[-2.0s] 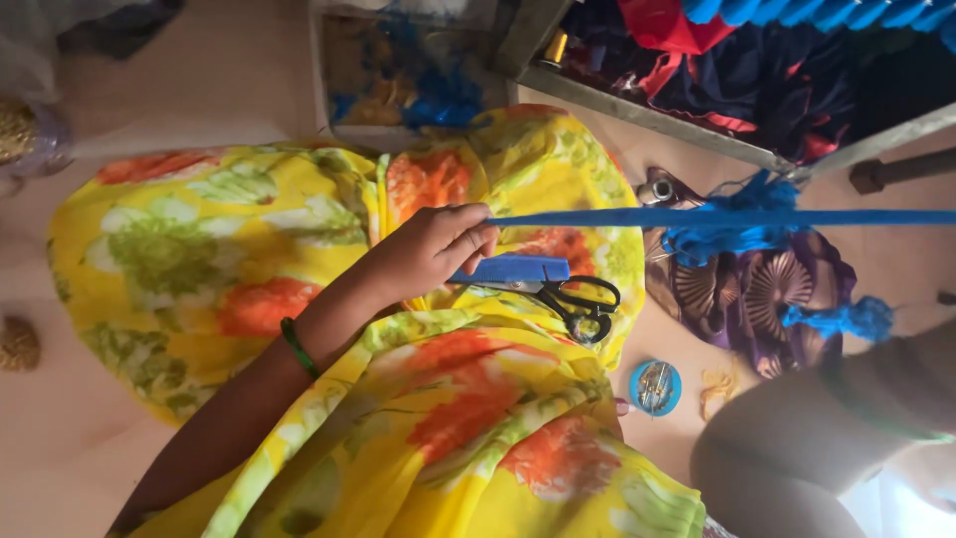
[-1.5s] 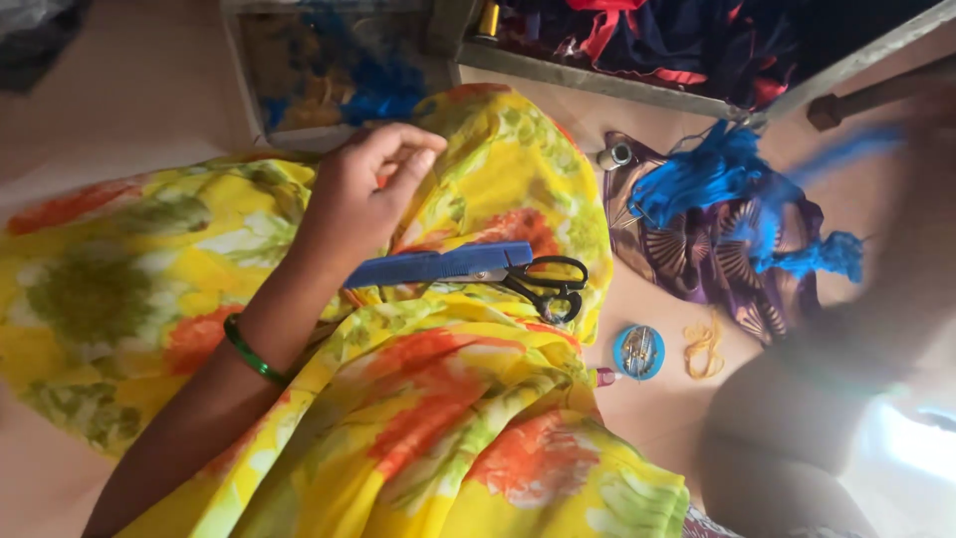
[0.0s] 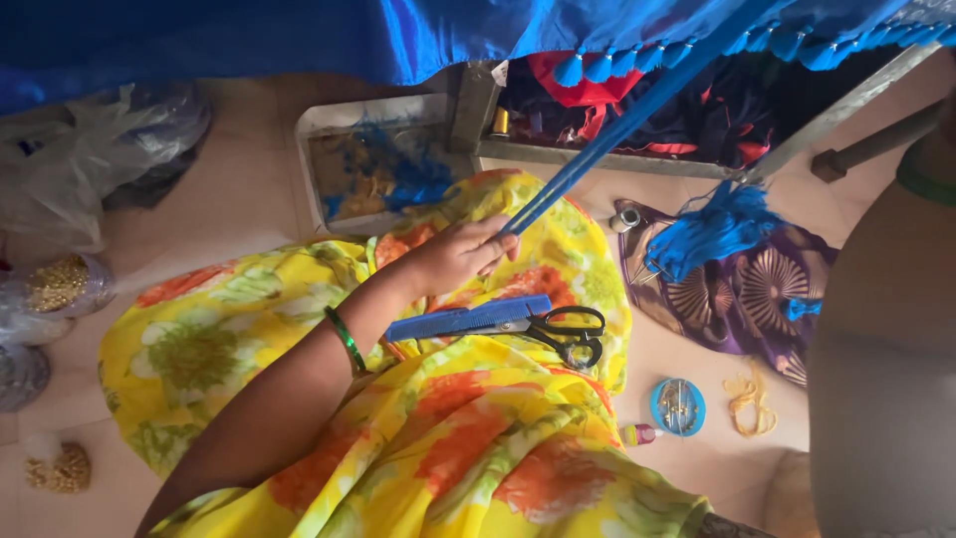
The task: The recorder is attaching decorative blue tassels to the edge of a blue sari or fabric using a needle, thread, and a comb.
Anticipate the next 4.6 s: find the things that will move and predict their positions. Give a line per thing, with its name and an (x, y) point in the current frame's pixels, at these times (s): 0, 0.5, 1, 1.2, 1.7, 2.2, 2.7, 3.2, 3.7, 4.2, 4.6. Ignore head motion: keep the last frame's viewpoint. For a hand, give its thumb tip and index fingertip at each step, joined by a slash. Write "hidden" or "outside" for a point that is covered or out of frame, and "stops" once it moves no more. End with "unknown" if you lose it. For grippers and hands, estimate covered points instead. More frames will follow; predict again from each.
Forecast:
long blue thread bundle: (627, 120) (625, 135) (615, 130) (554, 162) (553, 165) (521, 181) (509, 206) (495, 261) (497, 255) (503, 265) (495, 272)
blue plastic comb: (469, 318) (469, 318) (469, 318) (469, 318) (469, 318) (469, 318) (469, 318) (469, 318) (701, 249) (600, 259) (614, 279)
large metal needle: hidden hidden hidden hidden (606, 101) (486, 177) (424, 216) (386, 240) (381, 225) (404, 245) (387, 257)
left hand: (511, 242)/(510, 257) (494, 256)/(511, 268) (424, 208)/(436, 193) (435, 185)/(444, 157) (546, 170)/(534, 151) (537, 196)/(523, 143) (382, 145)/(388, 145) (407, 251)/(411, 252) (410, 240)/(403, 246) (427, 274)/(425, 277) (400, 281)/(390, 286)

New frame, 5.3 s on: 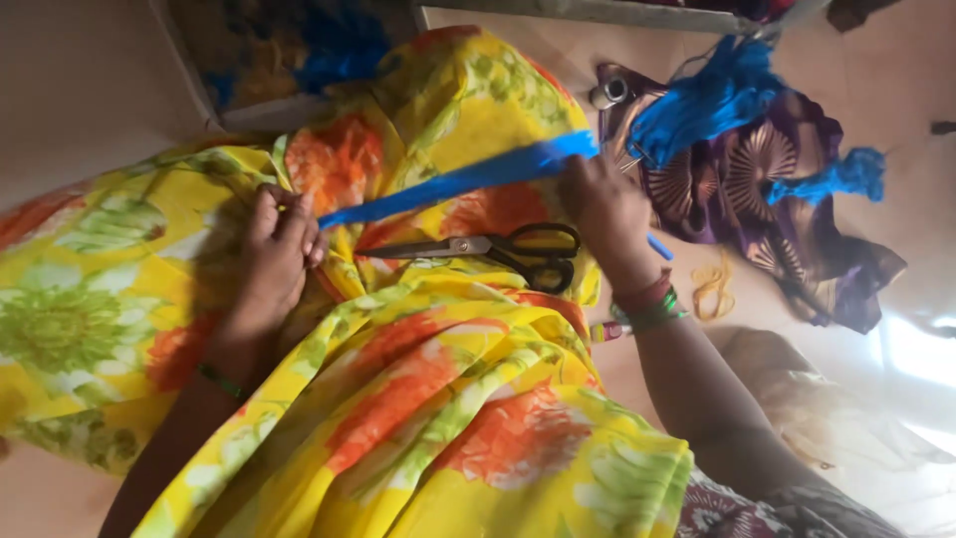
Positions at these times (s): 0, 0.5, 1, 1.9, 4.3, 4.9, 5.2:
blue plastic comb: (654, 244) (626, 135) (576, 173) (586, 152) (455, 257) stops
left hand: (309, 206)/(300, 213) (313, 212)/(303, 217) (305, 209)/(296, 216) (292, 206)/(285, 214) (515, 108)/outside (618, 4)/(617, 44) outside/(632, 16)
right hand: (586, 170)/(593, 168) (612, 159)/(622, 150) (579, 186)/(592, 169) (595, 176)/(597, 156) unknown

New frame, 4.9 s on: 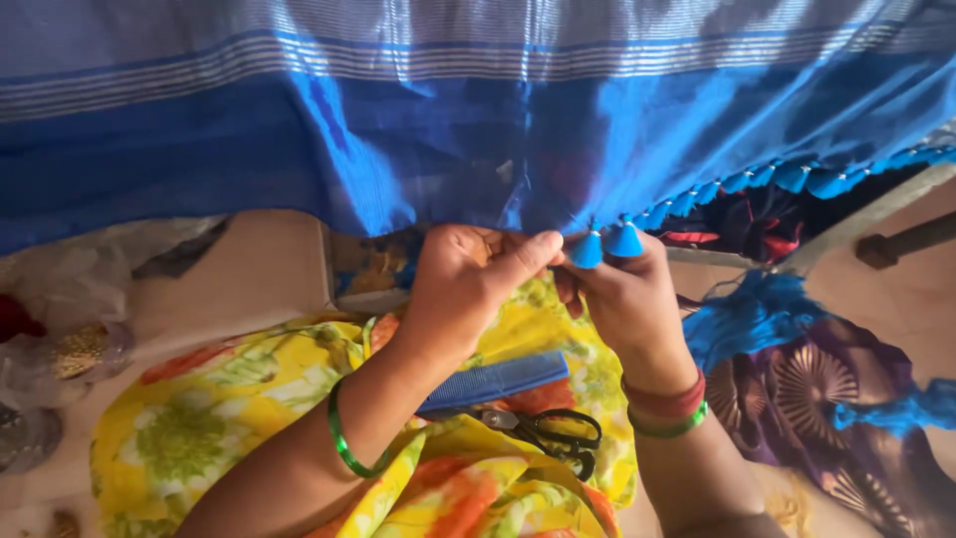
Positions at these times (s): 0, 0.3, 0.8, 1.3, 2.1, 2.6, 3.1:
long blue thread bundle: hidden hidden hidden (551, 248) (617, 138) (694, 115) (632, 372)
blue sari with tassels: (478, 105) (486, 108) (489, 106) (493, 113) (500, 107) (518, 103) (464, 129)
large metal needle: hidden hidden (572, 211) (588, 224) hidden hidden hidden
left hand: (550, 244)/(558, 258) (553, 242)/(557, 248) (548, 224)/(563, 255) (552, 219)/(573, 240) (550, 200)/(572, 202) (557, 204)/(574, 219) (530, 251)/(534, 239)
right hand: (564, 250)/(561, 253) (577, 252)/(572, 256) (577, 257)/(581, 242) (581, 222)/(596, 216) (748, 183)/(742, 188) outside unknown

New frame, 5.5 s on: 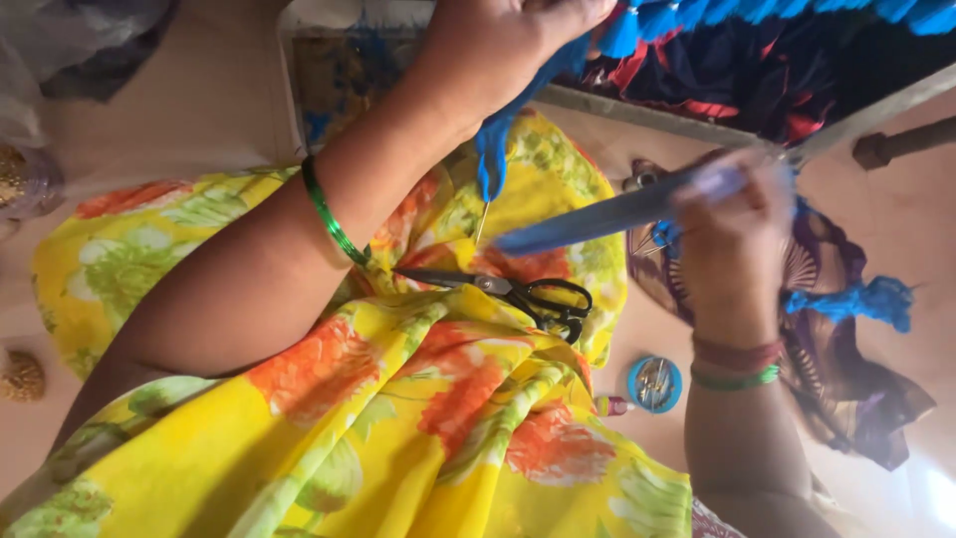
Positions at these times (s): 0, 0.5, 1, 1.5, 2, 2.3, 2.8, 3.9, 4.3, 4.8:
long blue thread bundle: (500, 127) (519, 101) (518, 113) (513, 114) (516, 112) (586, 79) (501, 153) (548, 135) (509, 169) (554, 144)
blue plastic comb: (620, 212) (690, 54) (661, 104) (677, 52) (640, 119) (498, 262) (481, 252) stops
blue sari with tassels: (717, 12) outside outside outside outside outside outside outside outside outside
left hand: outside outside/(613, 6) outside/(608, 7) outside/(608, 13) outside/(610, 20) (607, 54)/(610, 67) (572, 68)/(566, 35) (607, 44)/(614, 57) (592, 73)/(582, 57) (611, 26)/(626, 40)
right hand: (661, 199)/(673, 182) (728, 86)/(706, 6) (671, 81)/(636, 49) (671, 60)/(660, 4) (643, 128)/(608, 85) (555, 237)/(548, 201) (599, 7)/(585, 18) (590, 91)/(573, 76) (619, 35)/(595, 48) (623, 89)/(604, 112)

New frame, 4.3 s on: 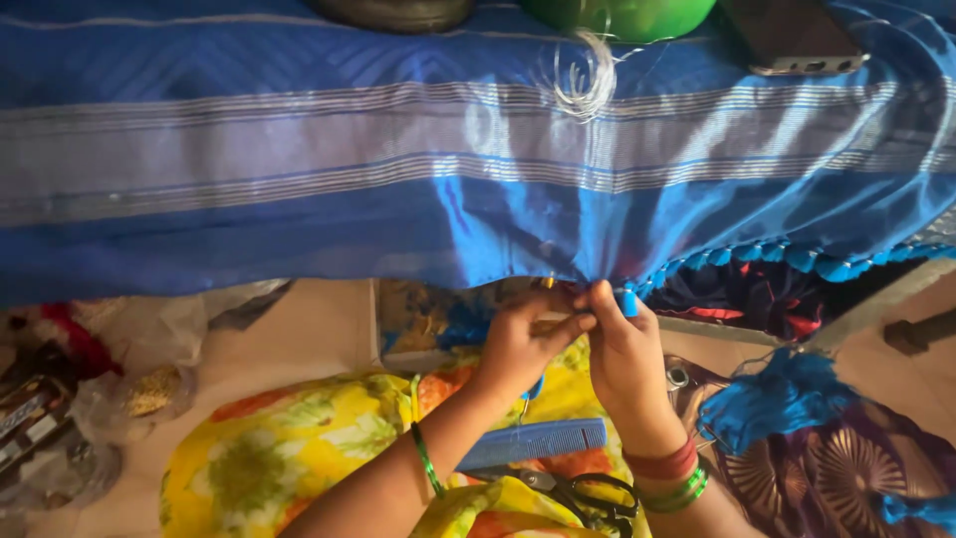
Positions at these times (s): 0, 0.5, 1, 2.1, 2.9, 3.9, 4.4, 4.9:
long blue thread bundle: (535, 384) (569, 362) (539, 348) (530, 367) (521, 370) (527, 359) (529, 367) (530, 372)
blue sari with tassels: (493, 149) (500, 143) (472, 137) (489, 182) (498, 178) (503, 227) (500, 234) (497, 241)
thin silver thread strand: hidden hidden (584, 98) (664, 295) (561, 295) (561, 306) (568, 314) (565, 323)
left hand: (586, 318)/(579, 306) (596, 287)/(610, 291) (583, 268)/(586, 266) (562, 257)/(572, 253) (581, 271)/(587, 275) (573, 263)/(582, 266) (570, 274)/(572, 281) (571, 285)/(577, 288)
right hand: (604, 289)/(589, 297) (615, 323)/(604, 336) (621, 90)/(619, 65) (806, 324)/(788, 323) (593, 329)/(593, 281) (610, 347)/(619, 300) unknown

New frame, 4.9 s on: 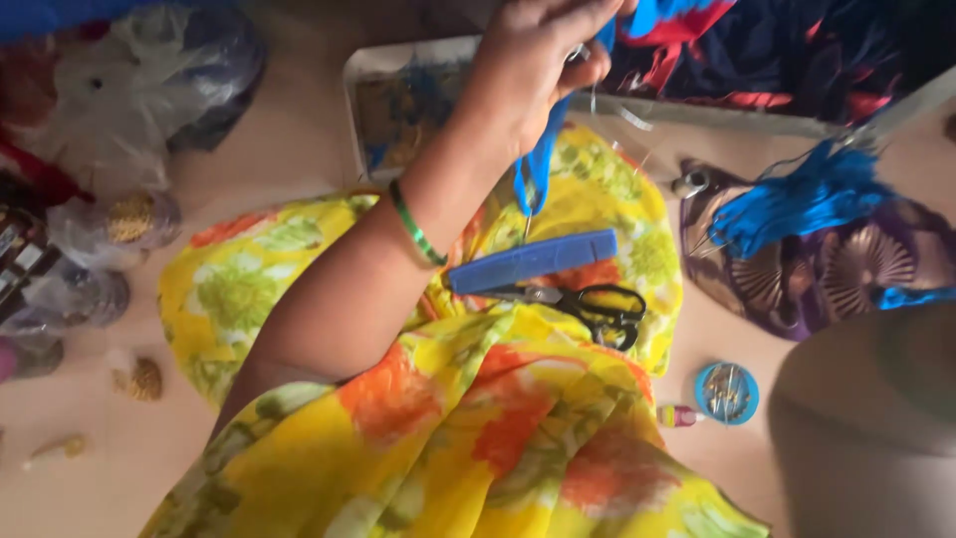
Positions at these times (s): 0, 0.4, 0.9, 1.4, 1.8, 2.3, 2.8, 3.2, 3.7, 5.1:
long blue thread bundle: (539, 154) (528, 151) (555, 154) (519, 183) (544, 70) (516, 159) (522, 164) (519, 177) (507, 166) (513, 191)
thin silver thread strand: (589, 78) (569, 73) (630, 22) (580, 13) (584, 17) (592, 46) (575, 13) (593, 3) (586, 40) (572, 46)
left hand: (601, 10)/(609, 18) (594, 0)/(609, 18) (617, 62)/(613, 75) (575, 33)/(581, 21) (579, 44)/(574, 27) (560, 48)/(564, 43) (567, 35)/(558, 17) (574, 39)/(568, 22) (559, 49)/(563, 45) (561, 66)/(550, 45)

